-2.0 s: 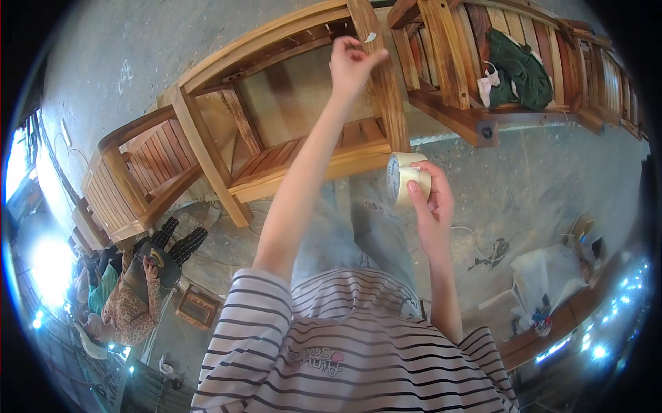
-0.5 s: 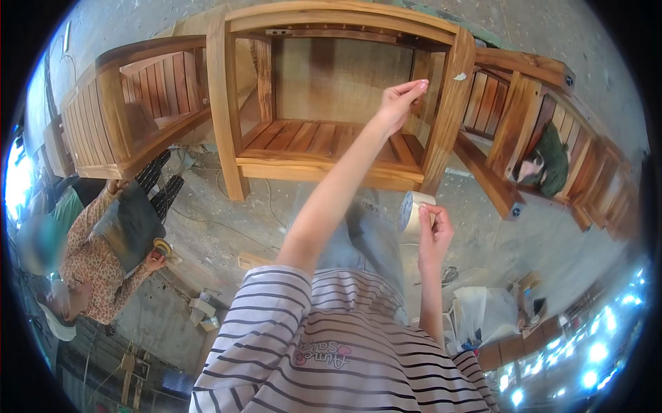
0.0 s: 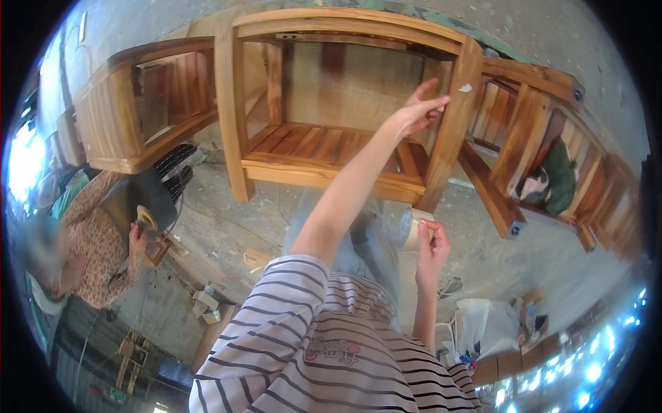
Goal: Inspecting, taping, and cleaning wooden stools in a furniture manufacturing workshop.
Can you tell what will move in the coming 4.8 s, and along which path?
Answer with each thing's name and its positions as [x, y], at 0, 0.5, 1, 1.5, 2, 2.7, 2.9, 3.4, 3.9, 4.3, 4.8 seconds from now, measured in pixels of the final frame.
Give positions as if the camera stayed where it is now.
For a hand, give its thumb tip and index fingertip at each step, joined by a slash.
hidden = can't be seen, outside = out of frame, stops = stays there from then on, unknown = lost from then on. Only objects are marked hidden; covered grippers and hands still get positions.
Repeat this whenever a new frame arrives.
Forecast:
roll of masking tape: [416, 230] [419, 240] [415, 245] [413, 224] [343, 194] [279, 180] [269, 172] [294, 187] [296, 226] [356, 240] [368, 259]
small piece of masking tape: [429, 94] [428, 94] [435, 100] [443, 107] stops
left hand: [448, 100]/[439, 84] [425, 88]/[423, 80] [446, 98]/[440, 92] [427, 141]/[429, 130] [333, 197]/[336, 185] [268, 176]/[266, 169] [259, 167]/[257, 161] [243, 101]/[239, 97] [237, 95]/[214, 84] [238, 85]/[241, 76] [246, 162]/[238, 145]
right hand: [421, 226]/[419, 226] [426, 236]/[424, 234] [425, 242]/[421, 241] [414, 228]/[447, 198] [337, 202]/[348, 167] [275, 177]/[280, 180] [266, 170]/[271, 174] [291, 179]/[296, 183] [292, 221]/[297, 220] [355, 239]/[356, 236] [368, 262]/[372, 251]

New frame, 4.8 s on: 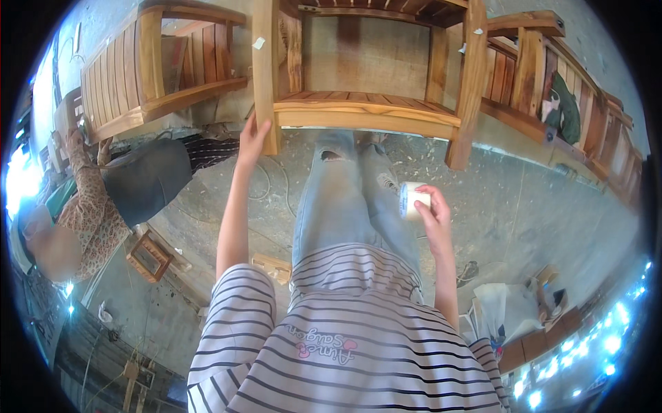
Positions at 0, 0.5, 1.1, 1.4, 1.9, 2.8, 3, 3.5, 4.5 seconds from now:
roll of masking tape: [415, 200] [407, 210] [402, 227] [400, 231] [409, 246] [457, 204] [466, 187] [485, 150] hidden
slatted wooden stool: [366, 64] [366, 64] [366, 64] [366, 64] [366, 64] [366, 64] [366, 64] [366, 64] [351, 14]
left hand: [269, 121]/[256, 109] [399, 215]/[401, 198] [395, 220]/[397, 217] [398, 216]/[398, 214] [434, 138]/[431, 133] [446, 123]/[432, 112] [444, 119]/[422, 111] [407, 137]/[398, 134] [204, 3]/[226, 23]
right hand: [415, 203]/[417, 191] [402, 216]/[406, 193] [400, 224]/[402, 212] [400, 220]/[400, 217] [417, 237]/[413, 236] [463, 193]/[463, 192] [471, 174]/[470, 172] [487, 141]/[489, 136] [512, 54]/[498, 47]

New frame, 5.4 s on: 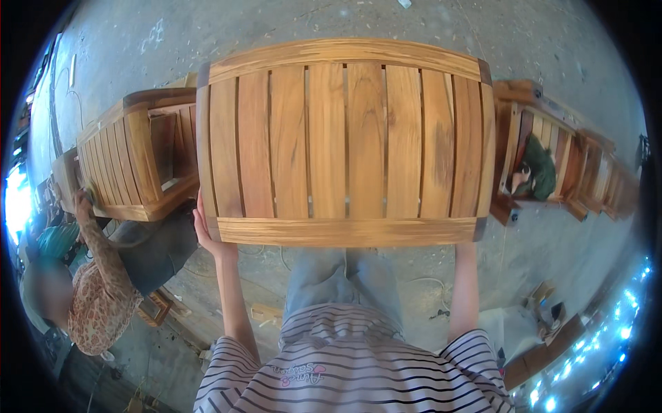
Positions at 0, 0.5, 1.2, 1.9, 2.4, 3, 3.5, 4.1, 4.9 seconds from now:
roll of masking tape: hidden hidden [463, 320] [386, 293] [419, 294] [454, 283] [479, 282] [495, 276] [488, 265]
slatted wooden stool: [344, 145] [357, 171] [339, 161] stops
small piece of masking tape: hidden hidden hidden hidden hidden hidden [445, 173] [443, 163] [458, 180]
left hand: [193, 211]/[207, 189] [223, 174]/[205, 159] [428, 350]/[454, 321] [367, 315]/[371, 311] [408, 281]/[409, 270] [444, 272]/[445, 262] [447, 177]/[444, 169] [448, 164]/[428, 104] [483, 269]/[485, 265]
right hand: [474, 200]/[472, 191] [456, 216]/[459, 207] [449, 337]/[496, 301] [379, 306]/[381, 298] [418, 287]/[418, 282] [450, 279]/[452, 277] [478, 276]/[477, 276] [497, 274]/[497, 267] [485, 268]/[495, 243]

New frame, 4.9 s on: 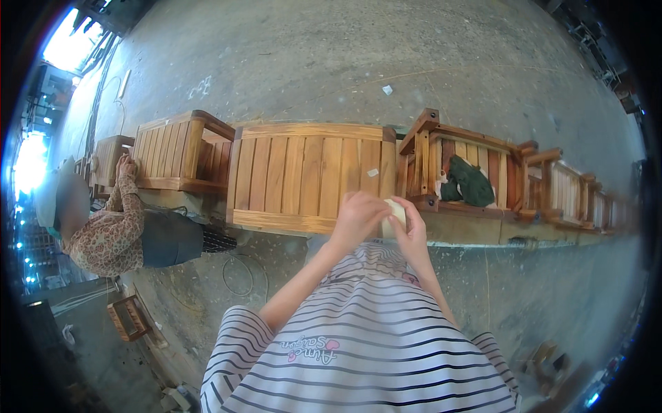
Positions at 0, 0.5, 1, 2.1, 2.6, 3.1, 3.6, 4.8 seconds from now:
roll of masking tape: [394, 216] [383, 208] [392, 208] [400, 219] [408, 222] stops
left hand: [386, 213]/[386, 208] [374, 201]/[373, 198] [341, 128]/[338, 126] [349, 132]/[345, 133] [349, 133]/[344, 123] [347, 126]/[344, 130] [355, 132]/[352, 128] [354, 131]/[341, 125]
right hand: [392, 217]/[395, 198] [379, 202]/[382, 202] [391, 202]/[393, 204] [400, 212]/[401, 214] [407, 215]/[408, 217] [410, 210]/[410, 212] stops

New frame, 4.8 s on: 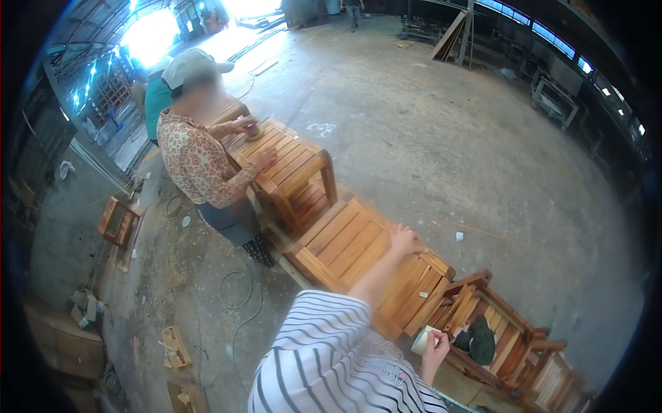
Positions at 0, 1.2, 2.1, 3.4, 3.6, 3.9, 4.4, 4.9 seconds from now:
roll of masking tape: [425, 341] [322, 362] [297, 370] [402, 314] [395, 346] [388, 352] [403, 311] [404, 305]
small piece of masking tape: hidden hidden hidden [337, 205] [335, 204] [335, 203] [410, 239] [408, 237]
left hand: [424, 252]/[417, 242] [319, 358]/[323, 354] [294, 360]/[295, 358] [345, 224]/[337, 203] [344, 225]/[336, 203] [342, 222]/[333, 200] [415, 263]/[417, 224] [416, 262]/[412, 229]
right hand: [431, 333]/[431, 335] [318, 363]/[330, 350] [296, 364]/[297, 366] [377, 315]/[379, 305] [361, 340]/[363, 339] [354, 344]/[357, 340] [381, 307]/[385, 299] [383, 304]/[388, 289]

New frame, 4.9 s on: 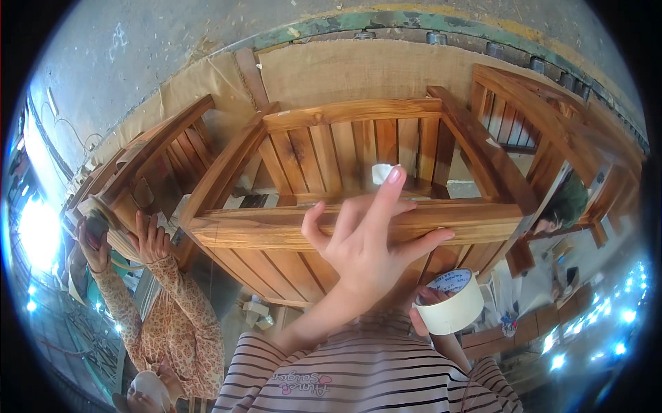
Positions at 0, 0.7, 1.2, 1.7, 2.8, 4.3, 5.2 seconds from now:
roll of masking tape: [449, 303] [467, 296] [477, 305] [467, 269] outside [569, 310] [611, 217]
small piece of masking tape: [383, 173] [317, 163] [300, 161] hidden hidden hidden hidden
left hand: [440, 234]/[380, 167] [311, 258]/[307, 252] [304, 161]/[283, 157] [326, 162]/[308, 158] outside [508, 406]/[512, 400] [560, 212]/[571, 193]
right hand: [417, 295]/[412, 311] [430, 291]/[427, 291] [445, 302]/[444, 300] [429, 271]/[431, 284] outside [564, 312]/[572, 309] [608, 219]/[614, 213]

